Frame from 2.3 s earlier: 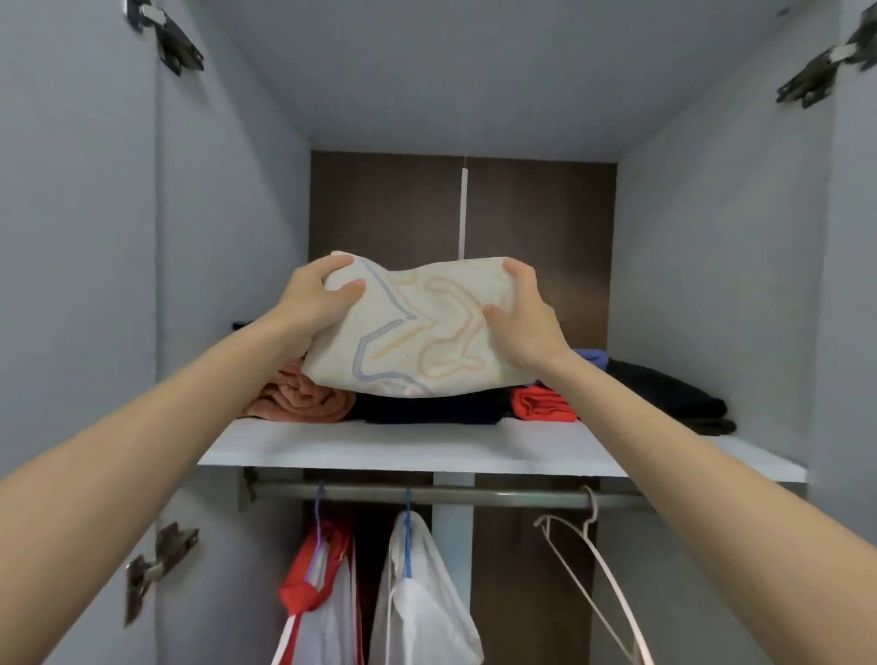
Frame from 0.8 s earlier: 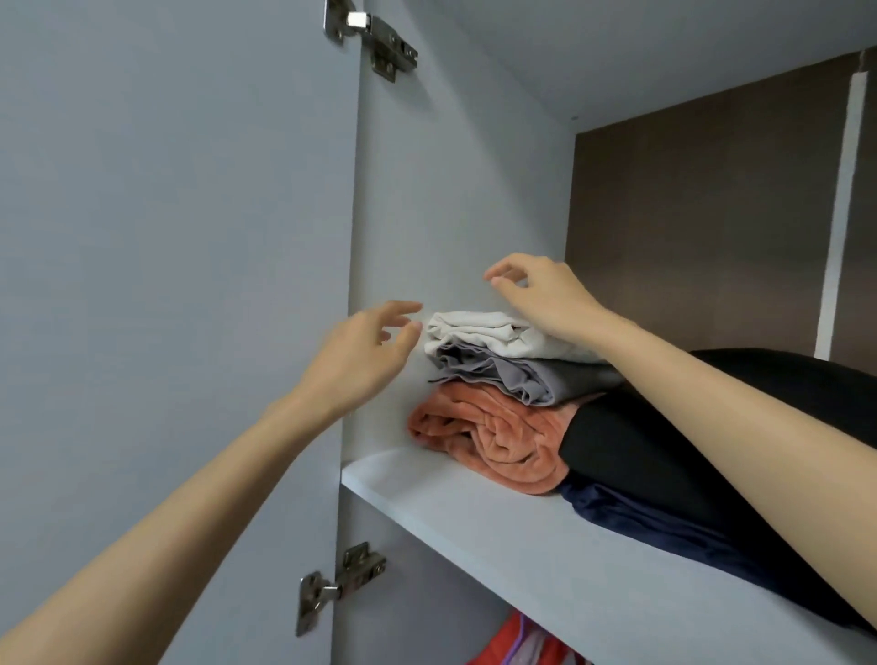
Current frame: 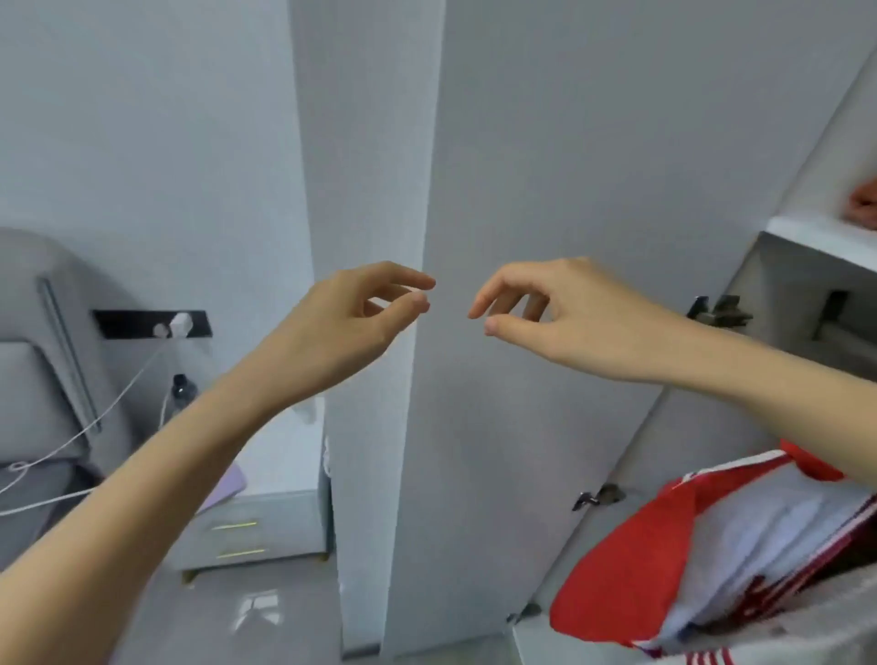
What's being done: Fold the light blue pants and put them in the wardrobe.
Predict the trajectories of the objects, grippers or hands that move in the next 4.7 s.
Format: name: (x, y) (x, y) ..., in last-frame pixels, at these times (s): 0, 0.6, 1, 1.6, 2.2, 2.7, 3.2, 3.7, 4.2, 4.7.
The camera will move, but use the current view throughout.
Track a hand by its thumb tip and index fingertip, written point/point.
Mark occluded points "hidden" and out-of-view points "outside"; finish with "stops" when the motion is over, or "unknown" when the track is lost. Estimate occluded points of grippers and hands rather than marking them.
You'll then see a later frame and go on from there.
left hand: (426, 293)/(443, 283) outside outside unknown
right hand: (483, 322)/(471, 321) (37, 632)/(19, 637) outside outside unknown

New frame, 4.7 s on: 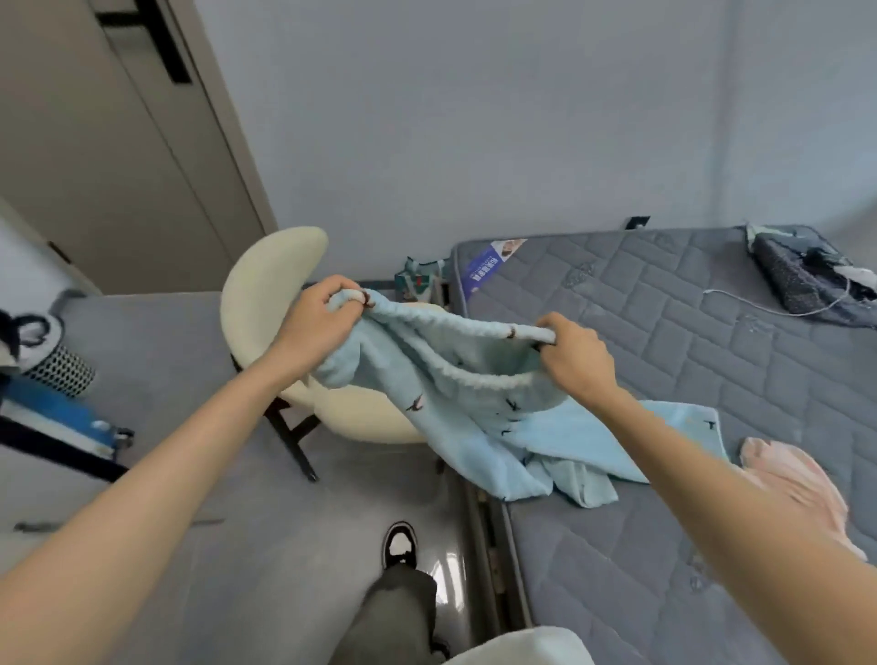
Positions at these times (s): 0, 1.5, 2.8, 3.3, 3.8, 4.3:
light blue fleece pants: (480, 404) outside (140, 588) (178, 552) (162, 563) (203, 583)
left hand: (357, 299)/(369, 298) outside outside outside (32, 487)/outside (111, 484)/(99, 441)
right hand: (552, 342)/(536, 332) (30, 294)/(11, 263) (265, 410)/(258, 399) (271, 380)/(248, 365) (156, 427)/(152, 435) (105, 432)/(117, 455)

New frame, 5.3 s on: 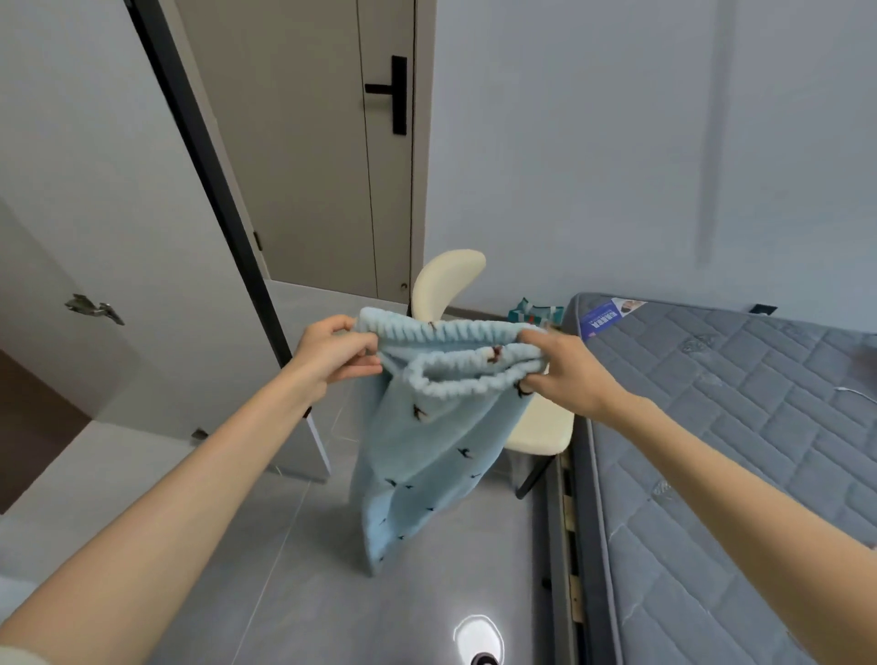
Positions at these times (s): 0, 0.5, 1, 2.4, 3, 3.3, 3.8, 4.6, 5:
light blue fleece pants: (436, 425) (501, 447) (571, 445) (651, 398) (572, 300) (560, 289) (546, 333) (527, 377) (526, 379)
left hand: (375, 346)/(375, 330) (454, 369)/(445, 340) (572, 395)/(564, 351) (623, 341)/(626, 330) (559, 232)/(555, 228) (545, 232)/(542, 227) (529, 308)/(530, 297) (509, 353)/(499, 364) (492, 362)/(481, 360)
right hand: (523, 380)/(519, 367) (550, 354)/(566, 348) (607, 334)/(623, 321) (690, 361)/(710, 341) (620, 258)/(626, 237) (609, 250)/(603, 237) (585, 316)/(576, 306) (547, 359)/(567, 371) (562, 372)/(567, 372)

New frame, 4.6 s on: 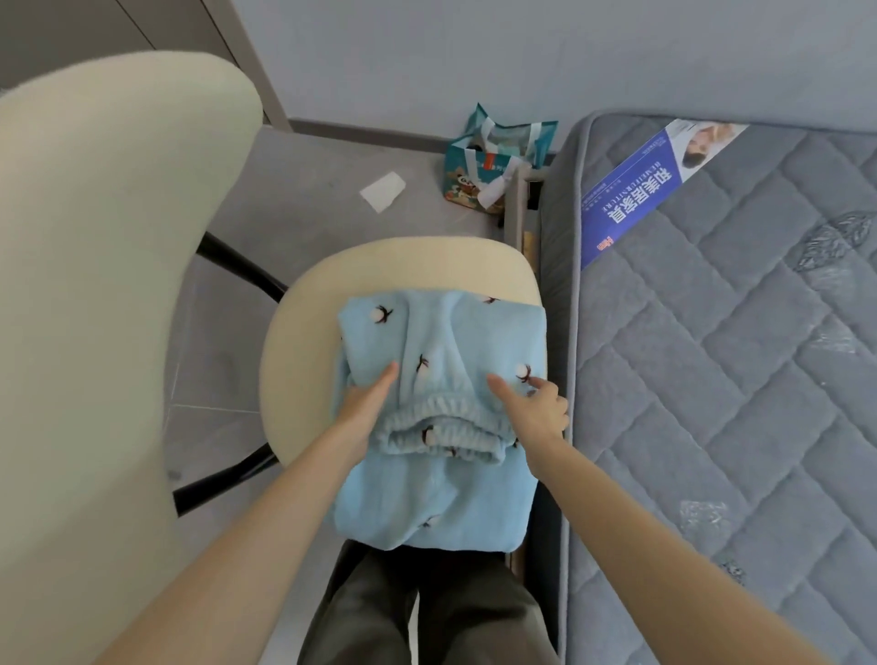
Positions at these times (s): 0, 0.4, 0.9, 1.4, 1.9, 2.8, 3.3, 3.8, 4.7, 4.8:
light blue fleece pants: (438, 418) (437, 418) (438, 415) (435, 420) (437, 390) (432, 416) (433, 420) (432, 419) (431, 397) (431, 408)
left hand: (397, 361)/(384, 368) (364, 372)/(343, 361) (428, 378)/(420, 334) (403, 351)/(393, 293) (400, 275)/(379, 257) (359, 420)/(394, 371) (424, 380)/(421, 333) (400, 350)/(404, 306) (364, 312)/(386, 272) (365, 340)/(387, 303)
right hand: (488, 373)/(534, 378) (520, 400)/(534, 390) (460, 386)/(473, 341) (487, 355)/(495, 311) (511, 285)/(511, 261) (497, 441)/(481, 402) (453, 392)/(458, 343) (481, 382)/(484, 323) (534, 306)/(515, 271) (529, 351)/(513, 309)

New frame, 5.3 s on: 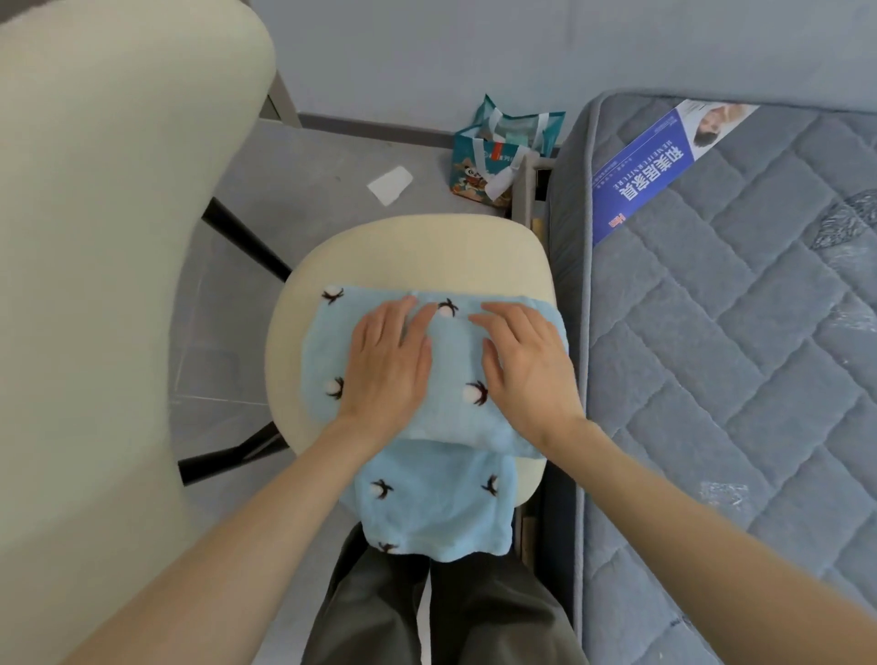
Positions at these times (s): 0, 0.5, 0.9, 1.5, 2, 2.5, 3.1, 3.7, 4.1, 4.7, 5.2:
light blue fleece pants: (441, 409) (438, 410) (438, 410) (435, 411) (455, 294) (454, 360) (449, 366) (446, 361) (448, 403) outside hidden
left hand: (422, 336)/(424, 307) (405, 356)/(394, 318) (412, 336)/(406, 283) (413, 359)/(398, 312) (381, 302)/(394, 266) (427, 323)/(432, 293) (410, 321)/(372, 286) (408, 315)/(361, 288) (380, 344)/(332, 320) unknown
right hand: (492, 344)/(481, 321) (462, 373)/(471, 327) (472, 351)/(475, 277) (471, 361)/(485, 320) (515, 308)/(503, 266) (476, 316)/(478, 283) (478, 338)/(528, 293) (486, 328)/(548, 297) (489, 349)/(544, 300) outside/(809, 587) unknown

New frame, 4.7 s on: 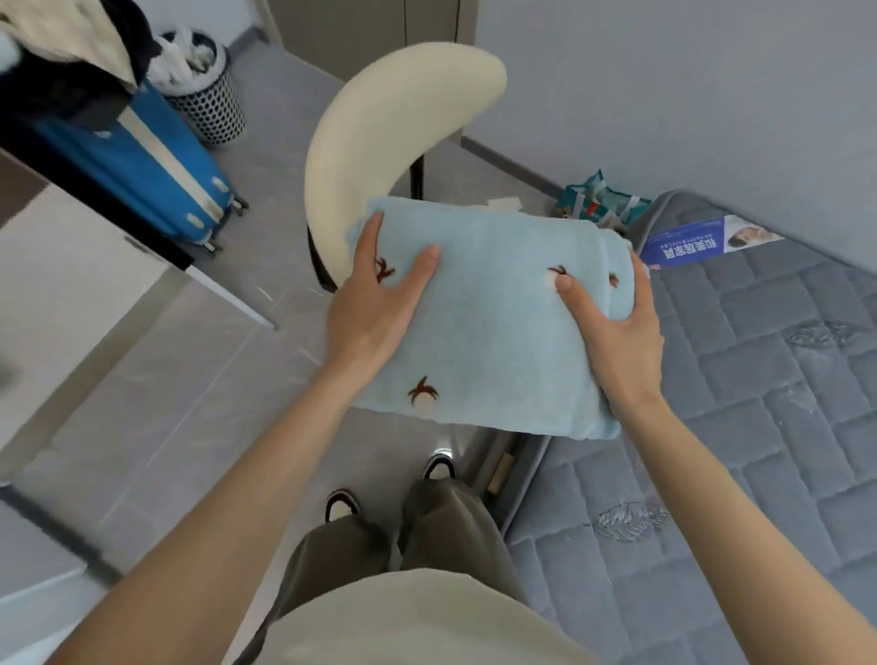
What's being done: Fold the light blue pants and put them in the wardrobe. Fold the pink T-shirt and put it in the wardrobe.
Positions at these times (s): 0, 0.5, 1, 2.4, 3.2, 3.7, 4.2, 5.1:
left hand: (430, 243)/(376, 207) outside unknown
right hand: (565, 276)/(626, 239) outside/(104, 101) unknown

